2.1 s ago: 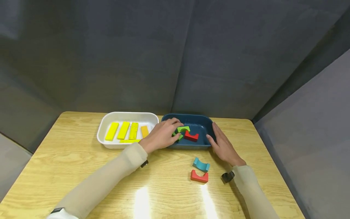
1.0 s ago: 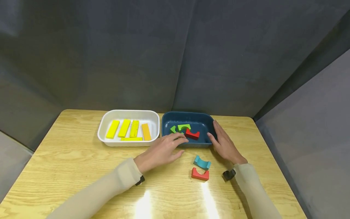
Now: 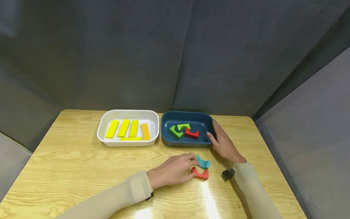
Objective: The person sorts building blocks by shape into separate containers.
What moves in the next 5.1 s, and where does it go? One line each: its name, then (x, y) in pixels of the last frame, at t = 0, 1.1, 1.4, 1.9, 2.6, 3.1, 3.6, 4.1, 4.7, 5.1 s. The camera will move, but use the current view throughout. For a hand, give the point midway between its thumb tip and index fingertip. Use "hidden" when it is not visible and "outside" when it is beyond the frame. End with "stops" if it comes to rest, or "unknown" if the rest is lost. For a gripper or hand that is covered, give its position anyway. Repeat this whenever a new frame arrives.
red arch block: (200, 175) (200, 176) (201, 176) (200, 178) (197, 178) (193, 175) (187, 170) (183, 159) (185, 144) (184, 138)
left hand: (202, 168) (204, 173) (202, 176) (200, 178) (199, 177) (196, 174) (190, 168) (187, 158) (188, 144) (188, 138)

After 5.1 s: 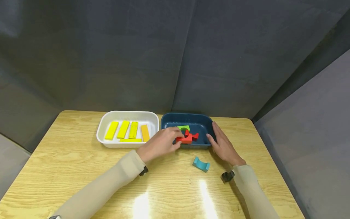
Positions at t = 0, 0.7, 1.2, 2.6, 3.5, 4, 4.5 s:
red arch block: (184, 139) (180, 137) (177, 141) stops
left hand: (188, 140) (184, 137) (184, 138) (186, 146) (197, 160) (203, 161) (206, 164)

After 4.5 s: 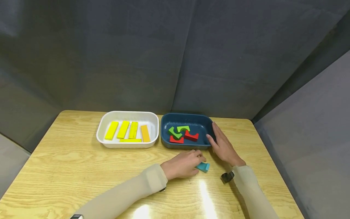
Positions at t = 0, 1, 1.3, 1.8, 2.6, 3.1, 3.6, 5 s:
teal arch block: (202, 166) (202, 167) (201, 169) (199, 170) (192, 168) (194, 159) (196, 147) (196, 138)
left hand: (206, 164) (203, 164) (202, 166) (200, 168) (194, 167) (195, 158) (197, 147) (199, 138)

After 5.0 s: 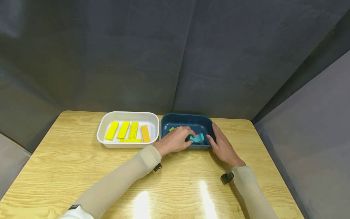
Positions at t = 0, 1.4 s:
left hand: (199, 138) (193, 146)

